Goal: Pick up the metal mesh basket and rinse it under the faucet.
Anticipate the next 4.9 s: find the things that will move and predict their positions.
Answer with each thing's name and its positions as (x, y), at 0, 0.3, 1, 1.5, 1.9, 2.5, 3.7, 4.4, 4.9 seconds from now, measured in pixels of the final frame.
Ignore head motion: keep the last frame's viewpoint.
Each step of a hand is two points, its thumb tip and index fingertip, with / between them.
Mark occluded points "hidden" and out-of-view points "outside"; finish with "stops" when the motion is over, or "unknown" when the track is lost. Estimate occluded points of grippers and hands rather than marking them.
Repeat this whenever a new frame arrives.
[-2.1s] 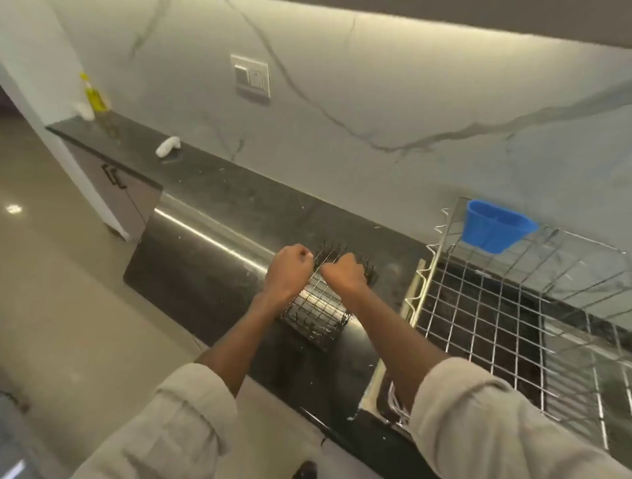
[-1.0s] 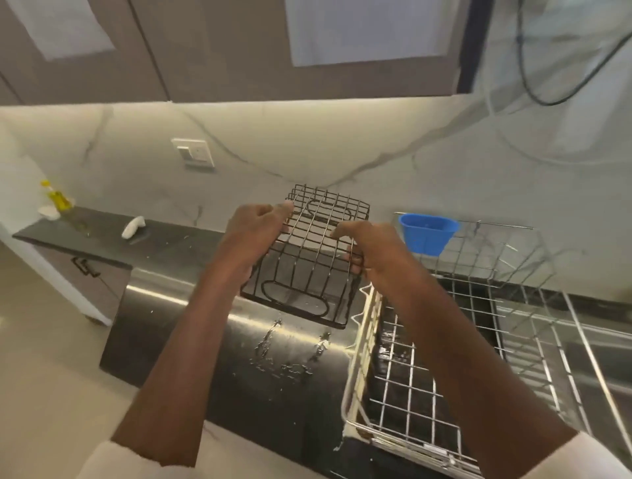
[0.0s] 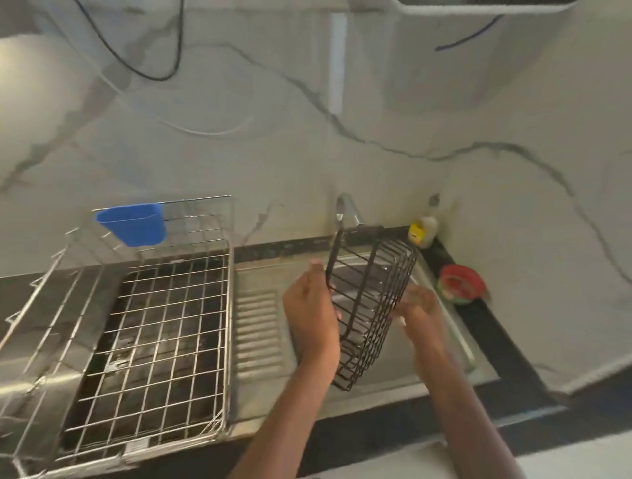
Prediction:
black wire mesh basket: (367, 301) (368, 303) (376, 281) (375, 281) (349, 285) (381, 273) (359, 280) (374, 274) (378, 272)
left hand: (317, 267)/(332, 292) (328, 272)/(336, 288) (344, 238)/(341, 246) (328, 243)/(340, 255) (317, 257)/(320, 269) (364, 249)/(365, 245) (326, 258)/(340, 264) (333, 259)/(347, 269) (341, 264)/(338, 270)
right hand: (394, 299)/(399, 282) (404, 265)/(398, 275) (387, 258)/(388, 265) (385, 265)/(386, 269) (356, 265)/(360, 274) (396, 251)/(410, 239) (375, 260)/(372, 263) (386, 258)/(382, 258) (392, 257)/(389, 257)

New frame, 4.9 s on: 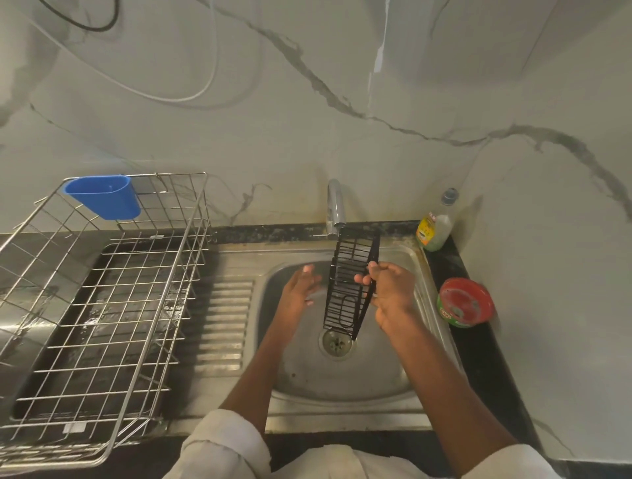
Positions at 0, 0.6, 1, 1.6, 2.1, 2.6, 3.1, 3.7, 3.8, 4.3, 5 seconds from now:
black wire mesh basket: (351, 284) (343, 291) (355, 282) (317, 285) (363, 274) (346, 290) (374, 280) (317, 276) (310, 271) (330, 278) (353, 273)
left hand: (312, 267)/(315, 269) (323, 304)/(319, 281) (359, 306)/(336, 272) (302, 304)/(290, 263) (333, 265)/(337, 255) (320, 273)/(324, 259) (339, 270)/(352, 254) (290, 269)/(294, 245) (284, 276)/(283, 248) (302, 277)/(305, 247) (332, 247)/(342, 234)
right hand: (371, 268)/(366, 268) (355, 264)/(355, 265) (346, 259)/(347, 258) (340, 241)/(340, 248) (394, 234)/(396, 239) (346, 270)/(359, 242) (363, 266)/(385, 255) (331, 277)/(340, 238) (328, 268)/(340, 235) (363, 270)/(362, 233) (377, 251)/(373, 262)

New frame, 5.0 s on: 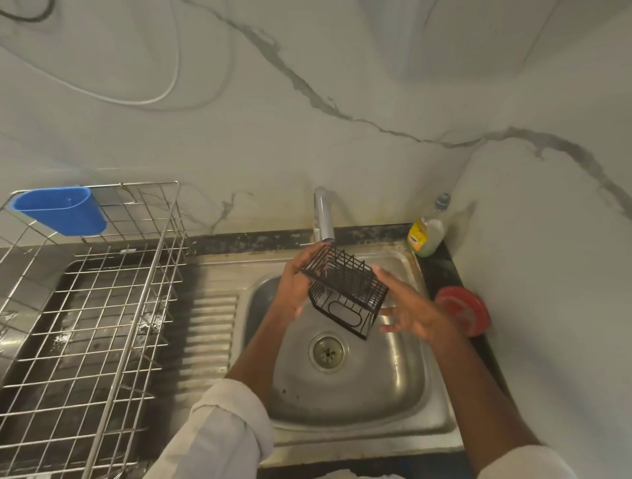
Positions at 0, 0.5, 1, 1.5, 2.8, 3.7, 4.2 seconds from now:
black wire mesh basket: (345, 290) (347, 293) (355, 301) (357, 324) (312, 318) (280, 277) (308, 297)
left hand: (321, 261)/(331, 247) (325, 262)/(333, 251) (318, 273)/(332, 276) (321, 280)/(325, 275) (257, 272)/(254, 285) (272, 288)/(242, 249) (295, 303)/(275, 264)
right hand: (370, 269)/(365, 276) (365, 280)/(364, 279) (370, 275)/(368, 283) (388, 277)/(379, 302) (325, 279)/(314, 307) (318, 251)/(298, 253) (341, 264)/(320, 270)

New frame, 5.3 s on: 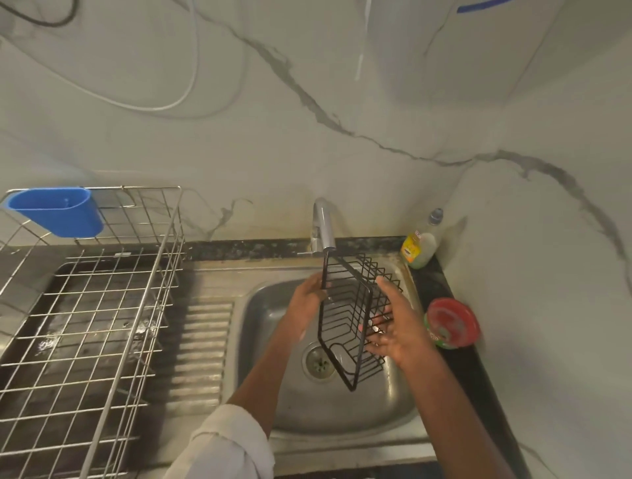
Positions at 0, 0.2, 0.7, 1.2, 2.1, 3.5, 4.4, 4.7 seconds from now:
black wire mesh basket: (355, 318) (351, 316) (334, 345) (309, 329) (359, 328) (336, 286) (334, 318) (347, 342)
left hand: (328, 294)/(333, 279) (321, 301)/(324, 305) (302, 321)/(302, 331) (261, 305)/(261, 325) (329, 292)/(333, 304) (302, 322)/(295, 317) (298, 315)/(301, 320) (319, 338)/(311, 335)
right hand: (375, 278)/(371, 305) (388, 277)/(378, 301) (358, 317)/(361, 320) (322, 289)/(315, 297) (389, 301)/(394, 297) (366, 303)/(357, 259) (372, 310)/(356, 284) (372, 306)/(367, 311)

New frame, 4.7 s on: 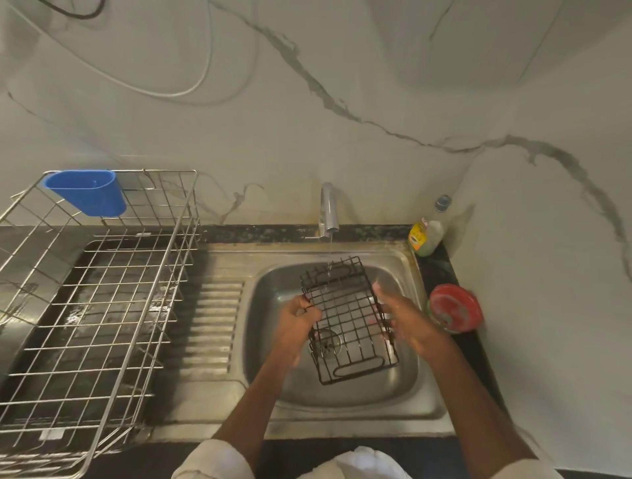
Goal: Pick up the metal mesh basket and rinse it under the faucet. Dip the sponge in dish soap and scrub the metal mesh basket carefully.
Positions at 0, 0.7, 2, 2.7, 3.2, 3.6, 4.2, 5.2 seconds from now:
black wire mesh basket: (348, 320) (326, 303) (333, 327) (326, 325) (346, 326) (369, 315) (369, 319) (338, 329)
left hand: (322, 316)/(314, 312) (274, 301)/(273, 296) (273, 293)/(274, 299) (260, 318)/(278, 318) (292, 290)/(311, 286) (362, 282)/(376, 287) (346, 277)/(369, 289) (303, 267)/(349, 282)
right hand: (373, 286)/(369, 293) (342, 310)/(350, 277) (350, 300)/(350, 287) (385, 311)/(380, 315) (424, 312)/(416, 320) (438, 305)/(445, 311) (434, 305)/(440, 299) (335, 276)/(331, 270)

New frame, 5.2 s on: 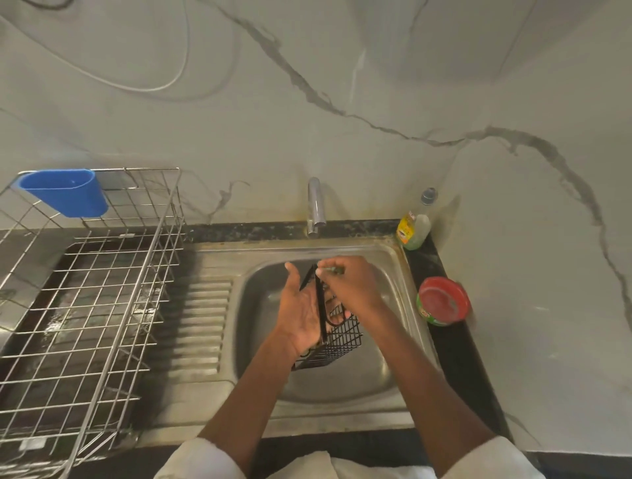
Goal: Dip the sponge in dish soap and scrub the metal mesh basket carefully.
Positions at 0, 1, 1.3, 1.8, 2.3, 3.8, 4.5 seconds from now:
black wire mesh basket: (328, 324) (308, 316) (310, 307) (306, 304) (309, 314) (331, 326) (337, 323)
small green sponge: (335, 270) (313, 302) (305, 315) (310, 316) (312, 315) (333, 279) (336, 279)
left hand: (290, 263)/(338, 276) (277, 262)/(307, 258) (278, 262)/(307, 260) (280, 265)/(303, 261) (271, 275)/(286, 270) (293, 267)/(350, 286) (302, 265)/(358, 283)
right hand: (323, 270)/(319, 264) (326, 301)/(314, 299) (317, 313)/(304, 305) (319, 315)/(314, 311) (324, 315)/(322, 312) (339, 280)/(333, 277) (345, 280)/(333, 267)

